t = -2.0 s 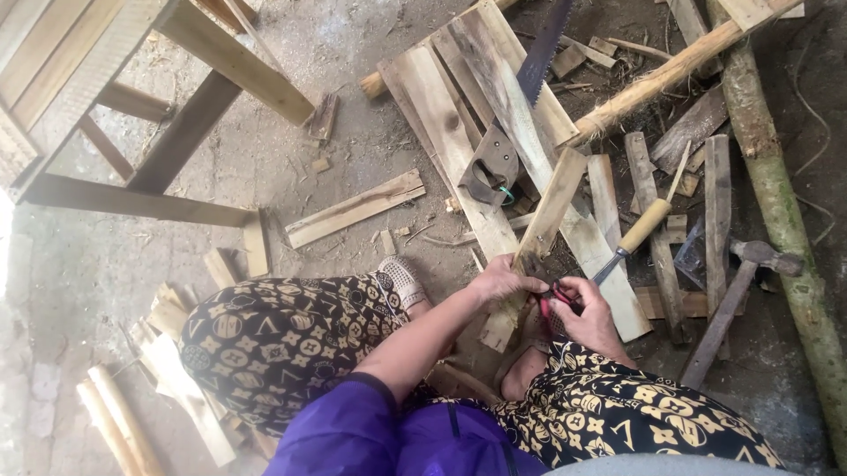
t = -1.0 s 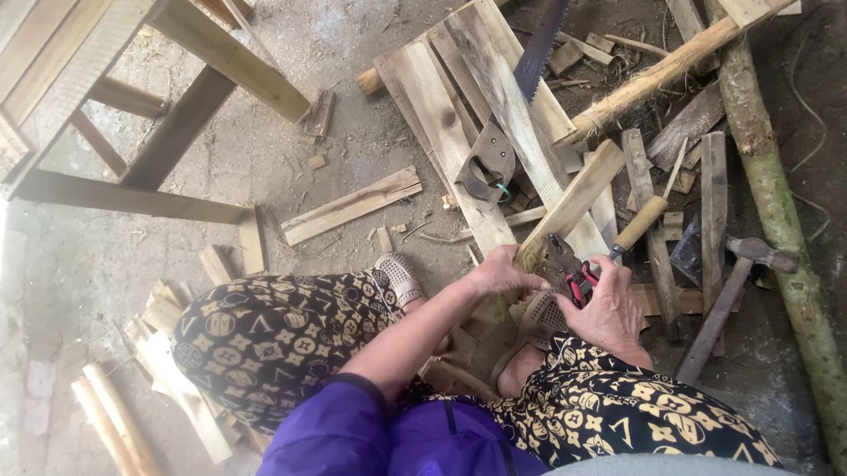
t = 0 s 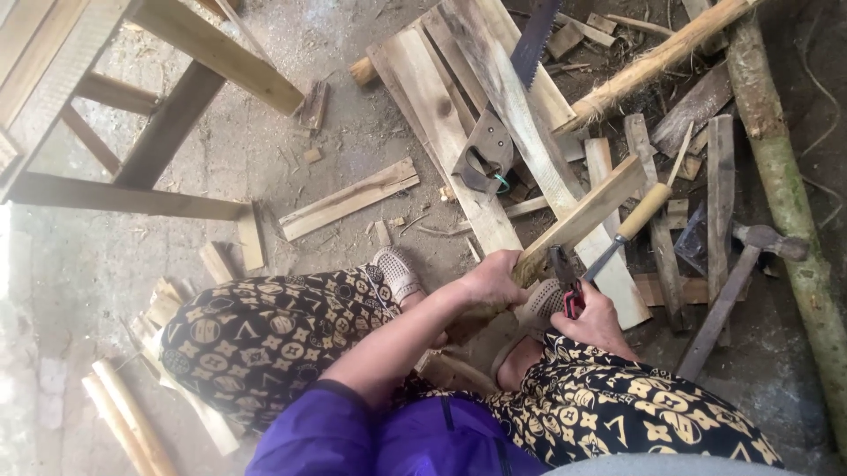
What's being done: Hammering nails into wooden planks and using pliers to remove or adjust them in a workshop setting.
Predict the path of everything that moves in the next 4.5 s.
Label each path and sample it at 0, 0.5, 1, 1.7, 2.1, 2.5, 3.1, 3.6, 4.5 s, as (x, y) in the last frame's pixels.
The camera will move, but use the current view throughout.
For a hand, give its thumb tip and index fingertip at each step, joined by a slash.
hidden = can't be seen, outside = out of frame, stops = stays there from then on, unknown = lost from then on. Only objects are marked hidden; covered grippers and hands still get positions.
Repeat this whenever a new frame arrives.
red and black pliers: (568, 282) (584, 294) (569, 273) (578, 272) (581, 272) (570, 268) (558, 262) (561, 265) (580, 257)
short wooden slat with nails: (559, 238) (546, 224) (549, 228) (549, 229) (546, 224) (545, 229) (545, 229) (545, 229) (553, 226)
left hand: (527, 295)/(529, 281) (520, 282)/(526, 260) (531, 283)/(531, 265) (538, 271)/(527, 254) (536, 247)/(528, 224) (561, 298)/(558, 296) (558, 290)/(557, 290) (567, 290)/(566, 289) (533, 254)/(528, 227)
right hand: (560, 316)/(564, 296) (581, 291)/(587, 285) (567, 293)/(576, 280) (574, 289)/(583, 283) (583, 278)/(582, 280) (578, 281)/(583, 276) (555, 290)/(581, 262) (561, 319)/(590, 265) (591, 300)/(602, 264)

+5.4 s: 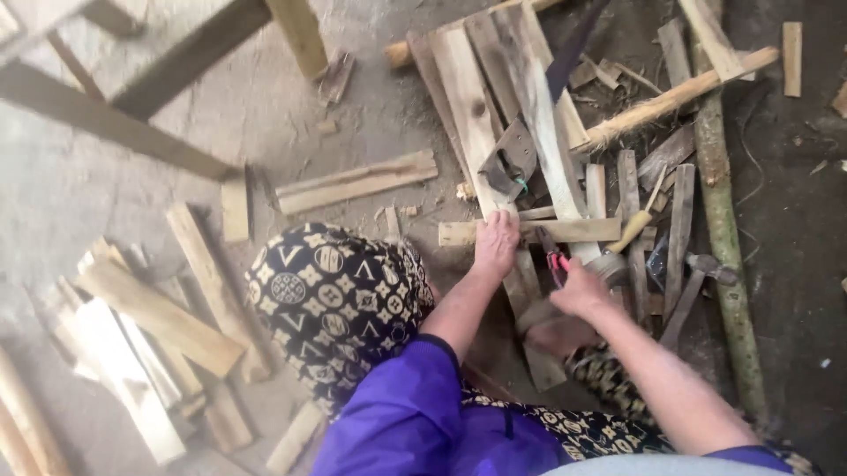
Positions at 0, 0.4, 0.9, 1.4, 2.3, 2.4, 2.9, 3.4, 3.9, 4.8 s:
red and black pliers: (555, 260) (568, 245) (572, 250) (547, 264) (558, 266) (557, 267) (566, 270) (564, 271) (562, 265) (575, 252)
left hand: (506, 235)/(511, 224) (510, 229)/(516, 226) (513, 237)/(522, 217) (542, 270)/(535, 274) (549, 257)/(559, 269) (552, 255)/(564, 266) (550, 252)/(570, 261) (550, 254)/(570, 262) (555, 245)/(576, 261) (516, 243)/(510, 219)
right hand: (559, 298)/(569, 276) (582, 282)/(577, 264) (567, 267)/(578, 264) (552, 279)/(543, 284) (582, 270)/(575, 259) (585, 270)/(578, 258) (589, 263)/(581, 255) (575, 265)/(573, 262) (571, 295)/(579, 280) (598, 276)/(580, 265)

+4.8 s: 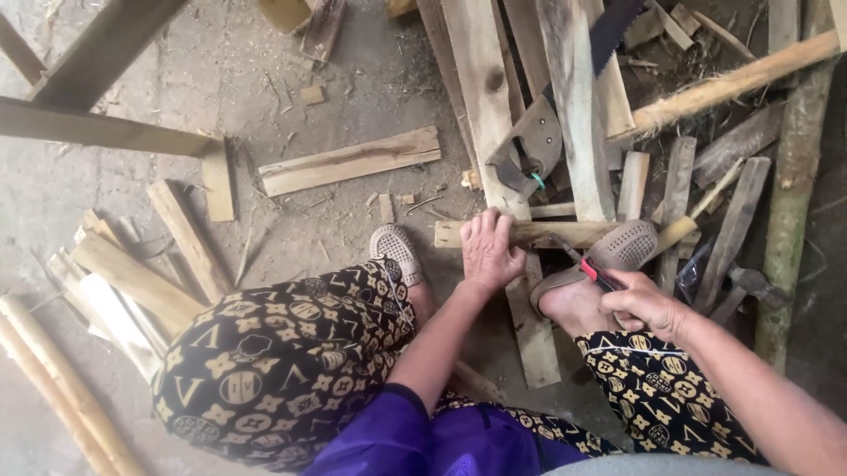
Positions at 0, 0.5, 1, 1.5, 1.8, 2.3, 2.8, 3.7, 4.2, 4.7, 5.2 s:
red and black pliers: (588, 268) (587, 267) (575, 271) (589, 275) (565, 279) (550, 270) (550, 263) (542, 244) (538, 247) (547, 244) (560, 241)
short wooden slat with nails: (537, 234) (536, 226) (536, 226) (544, 224) (548, 224) (556, 230) (549, 208) (548, 210) (553, 217) (549, 211) (553, 208)
left hand: (516, 251)/(512, 221) (592, 254)/(581, 265) (575, 248)/(568, 267) (522, 228)/(519, 220) (518, 239)/(511, 223) (507, 253)/(496, 228) (491, 245)/(486, 217) (533, 244)/(525, 244) (518, 238)/(511, 219) (489, 243)/(488, 210) (487, 246)/(488, 214)
right hand: (611, 306)/(592, 283) (591, 304)/(579, 282) (568, 295)/(574, 286) (578, 279)/(581, 284) (558, 290)/(567, 287) (553, 289)/(559, 281) (551, 284)/(558, 280) (525, 273)/(551, 256) (507, 282)/(555, 254) (530, 280)/(556, 262) (552, 282)/(570, 260)

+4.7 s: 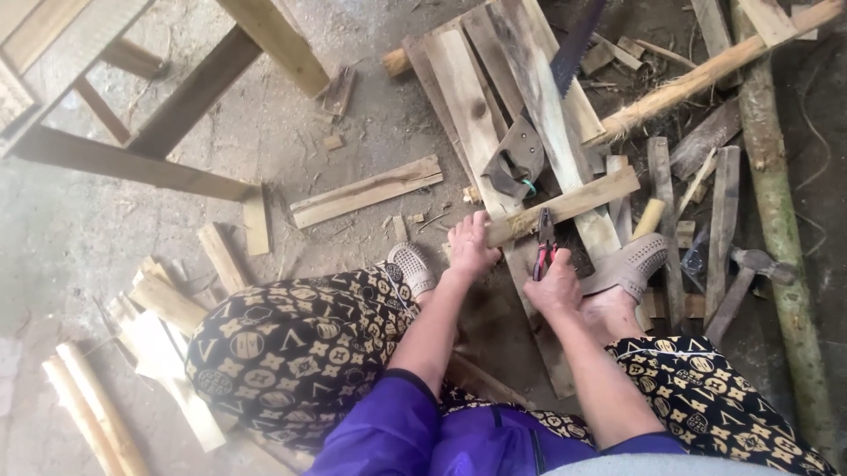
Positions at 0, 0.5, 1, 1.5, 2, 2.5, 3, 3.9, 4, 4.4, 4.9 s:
red and black pliers: (545, 245) (556, 241) (567, 236) (566, 240) (549, 264) (534, 258) (574, 264) (549, 260) (548, 256) stops
short wooden slat with nails: (543, 216) (545, 211) (549, 208) (549, 216) (542, 235) (549, 210) (540, 229) stops
left hand: (493, 250)/(488, 219) (491, 252)/(488, 222) (490, 251)/(490, 221) (482, 247)/(488, 222) (476, 239)/(484, 228) (484, 235)/(485, 227) (482, 243)/(487, 229) (538, 266)/(531, 265) (536, 266)/(532, 265) (532, 268)/(530, 266) (544, 271)/(538, 271)
right hand: (533, 279)/(556, 261) (554, 278)/(569, 258) (577, 273)/(584, 252) (582, 277)/(587, 257) (534, 297)/(545, 283) (513, 277)/(527, 266) (548, 281)/(569, 281) (534, 279)/(553, 280) (531, 279)/(553, 281) (533, 281)/(551, 275) (517, 297)/(553, 273)

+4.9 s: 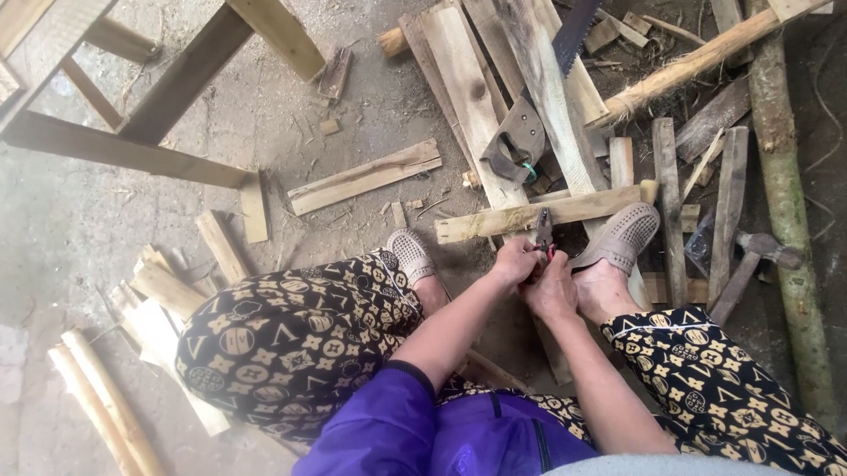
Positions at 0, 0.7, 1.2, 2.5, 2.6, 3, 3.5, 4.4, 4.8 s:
red and black pliers: (543, 242) (554, 239) (553, 237) (558, 256) (558, 257) (555, 246) (552, 249) (569, 260) (571, 257)
left hand: (544, 256)/(539, 256) (578, 239)/(574, 251) (549, 243)/(533, 238) (582, 356)/(577, 334) (570, 331)/(559, 317) (574, 252)/(555, 259) (560, 254)/(558, 266) (566, 240)/(581, 246) (575, 241)/(584, 245)
right hand: (517, 283)/(553, 257) (539, 285)/(564, 265) (537, 276)/(561, 262) (545, 291)/(572, 271) (545, 293)/(573, 271) (550, 285)/(568, 271) (548, 291)/(562, 275) (571, 267)/(571, 268) (572, 296)/(590, 255)

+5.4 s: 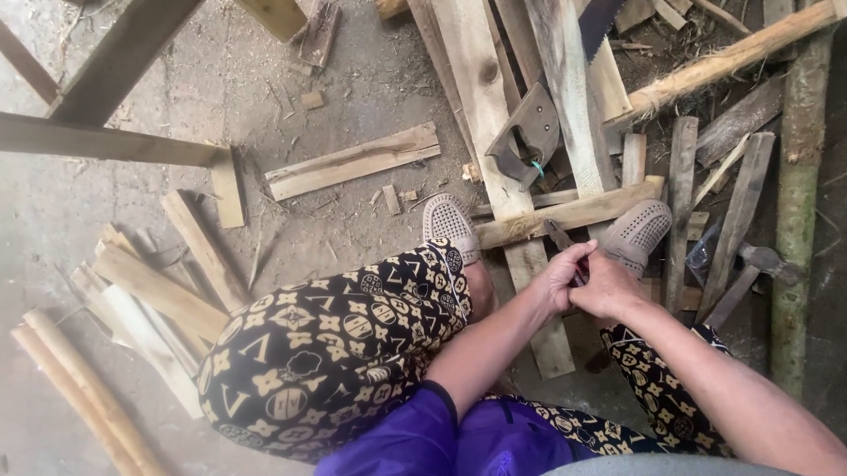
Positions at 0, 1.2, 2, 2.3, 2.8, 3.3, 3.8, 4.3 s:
red and black pliers: (569, 255) (557, 272) (562, 270) (559, 273) (558, 271) (610, 341) (576, 274) (565, 239)
left hand: (596, 241)/(594, 254) (572, 254)/(572, 270) (574, 263)/(570, 273) (569, 262)/(570, 272) (572, 263)/(572, 274) (627, 303)/(624, 307) (560, 269)/(556, 260) (551, 242)/(554, 239)
right hand: (573, 294)/(586, 266) (542, 299)/(544, 286) (551, 299)/(558, 291) (543, 298)/(547, 289) (540, 297)/(544, 288) (594, 333)/(591, 317) (587, 297)/(590, 280) (577, 262)/(577, 247)

